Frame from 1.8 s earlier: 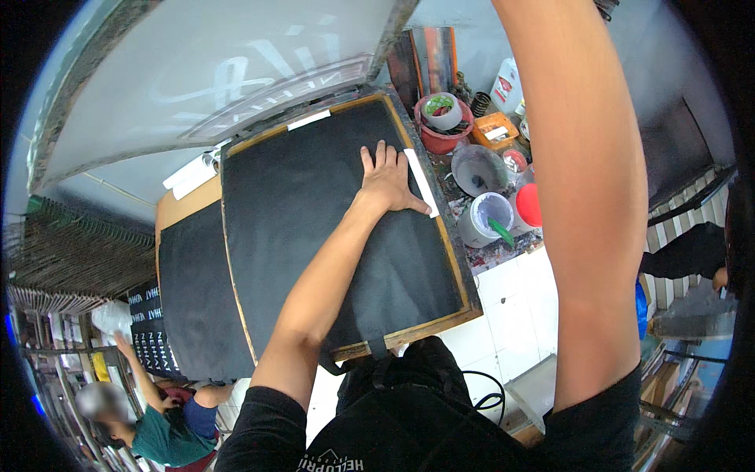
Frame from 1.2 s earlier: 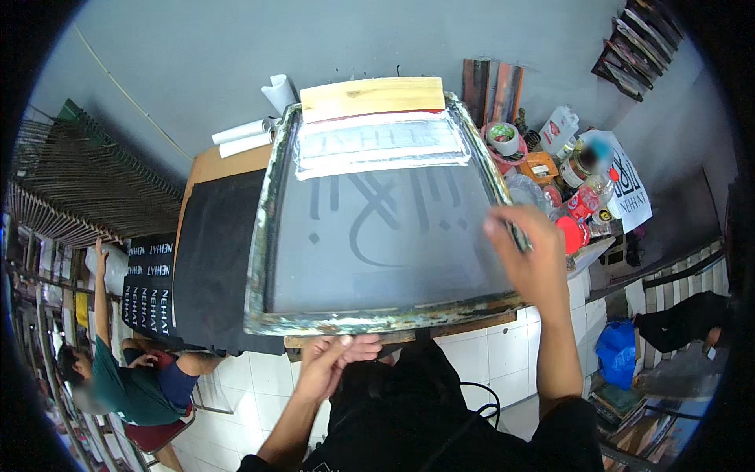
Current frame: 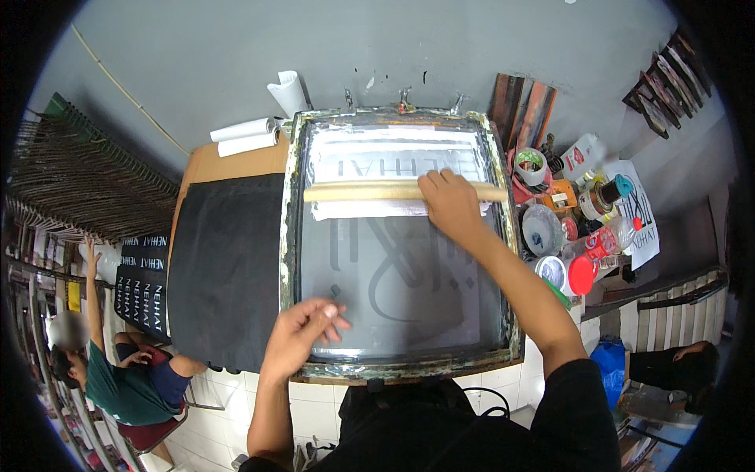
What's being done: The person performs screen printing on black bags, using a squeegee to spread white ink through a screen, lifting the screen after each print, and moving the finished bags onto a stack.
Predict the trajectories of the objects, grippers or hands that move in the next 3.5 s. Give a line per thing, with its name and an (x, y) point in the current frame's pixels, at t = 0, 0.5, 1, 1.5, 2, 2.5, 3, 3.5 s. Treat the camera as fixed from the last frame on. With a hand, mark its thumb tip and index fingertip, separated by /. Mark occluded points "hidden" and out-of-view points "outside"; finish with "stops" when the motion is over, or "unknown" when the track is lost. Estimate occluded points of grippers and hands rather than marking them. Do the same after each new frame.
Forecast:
screen printing frame: (399, 240) (399, 240) (399, 240) (399, 240) (399, 240) (402, 240) (402, 234) (407, 43)
wooden squeegee: (405, 192) (400, 121) (406, 140) (406, 199) (410, 158) (400, 115) (406, 139) hidden
black tote bag: hidden hidden hidden hidden hidden hidden (403, 392) (408, 251)
left hand: (334, 308)/(343, 313) (340, 130)/(332, 108) (347, 149)/(336, 138) (345, 211)/(338, 197) (327, 364)/(283, 312) (329, 375)/(286, 339) (298, 395)/(165, 351) (312, 258)/(268, 238)
right hand: (431, 196)/(427, 187) (419, 134)/(428, 115) (425, 157)/(451, 143) (442, 211)/(455, 196) (442, 167)/(449, 154) (424, 125)/(430, 93) (566, 283)/(578, 248) unknown

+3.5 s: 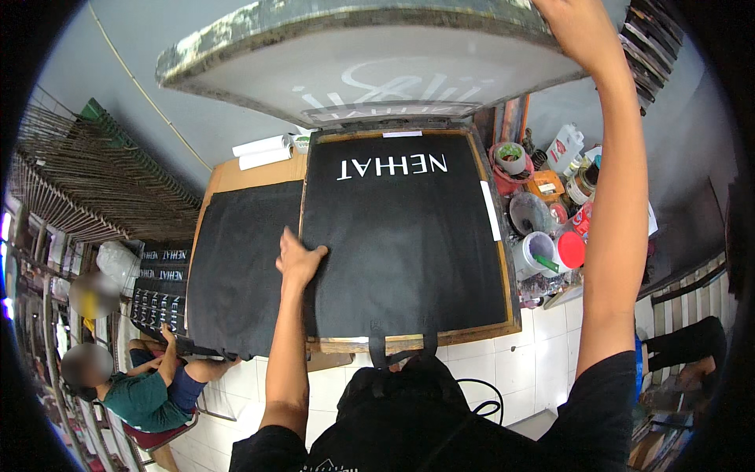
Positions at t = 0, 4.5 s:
black tote bag: (401, 236) (163, 241)
black tote bag: (239, 269) (410, 234)
left hand: (318, 243)/(281, 230) (484, 241)/(470, 189)

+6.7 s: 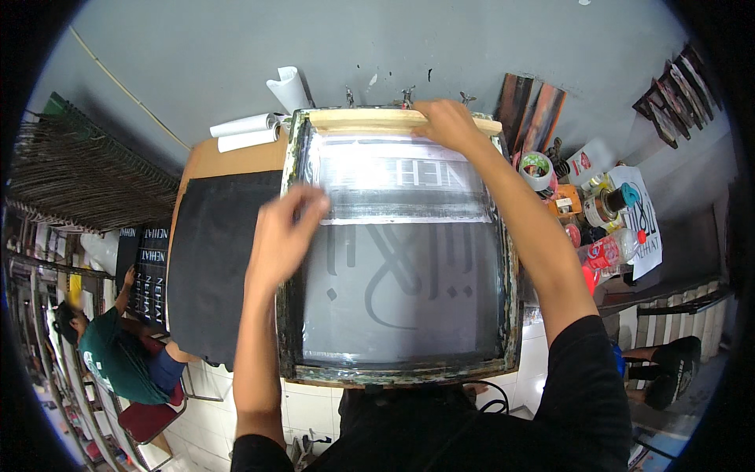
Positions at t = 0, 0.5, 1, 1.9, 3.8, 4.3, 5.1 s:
screen printing frame: (401, 242) (401, 242) (401, 242) (395, 245) (433, 59) (389, 57) (402, 25)
wooden squeegee: (405, 122) (402, 138) (400, 204) (394, 119) hidden hidden hidden
black tote bag: hidden hidden hidden hidden (213, 280) (177, 324) (142, 271)
black tote bag: (216, 262) (216, 262) (216, 262) (216, 262) (216, 262) (216, 262) (394, 283)
left hand: (323, 204)/(317, 196) (341, 148)/(330, 136) (339, 213)/(328, 199) (324, 383)/(263, 337) (205, 281)/(194, 270) (248, 301)/(243, 301) (457, 206)/(422, 162)
right hand: (414, 132)/(419, 113) (417, 153)/(442, 136) (425, 210)/(450, 196) (417, 132)/(428, 110) unknown

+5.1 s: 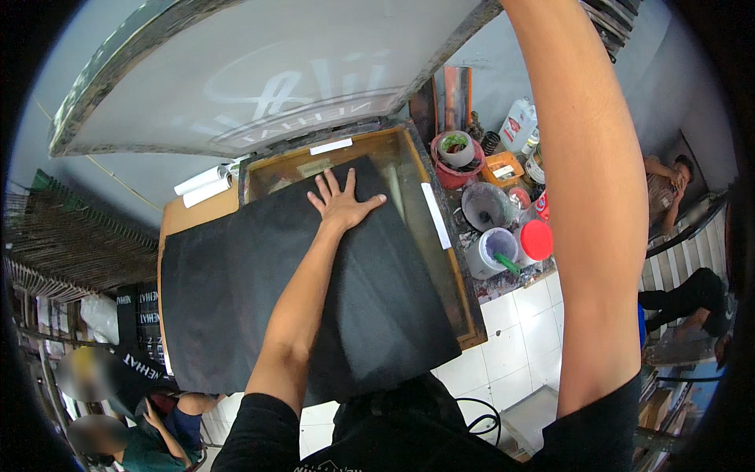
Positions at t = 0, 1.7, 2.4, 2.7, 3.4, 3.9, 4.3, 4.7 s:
screen printing frame: (277, 65) hidden (345, 248) (341, 248) stops
wooden squeegee: hidden hidden (306, 140) (317, 138) (324, 193) (313, 141) (319, 153) (325, 199)
black tote bag: (348, 283) (362, 258) hidden hidden hidden hidden hidden hidden
left hand: (387, 200)/(351, 171) (389, 145)/(350, 123) (311, 379)/(324, 378) (314, 382)/(326, 382) (277, 338)/(287, 356) (264, 159)/(258, 145) (274, 175)/(266, 167) (278, 221)/(270, 214)

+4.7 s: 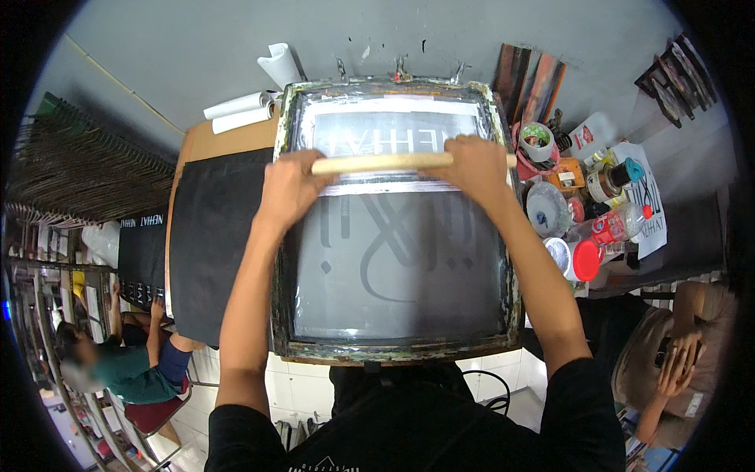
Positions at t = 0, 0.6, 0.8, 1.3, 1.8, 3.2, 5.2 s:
screen printing frame: (395, 218) (395, 218) (393, 216) (399, 219) (364, 118) hidden hidden
wooden squeegee: (399, 162) (403, 122) (396, 98) (394, 85) (484, 118) hidden hidden
black tote bag: hidden hidden hidden hidden (446, 359) (184, 306) (156, 261)
left hand: (334, 174)/(324, 164) (314, 354)/(258, 284) (325, 366)/(269, 306) (316, 360)/(257, 329) (125, 249)/(62, 238) (271, 273)/(262, 265) unknown
right hand: (427, 174)/(450, 155) (434, 134)/(444, 116) (423, 111)/(437, 95) (444, 97)/(454, 61) (696, 139)/(677, 108) unknown

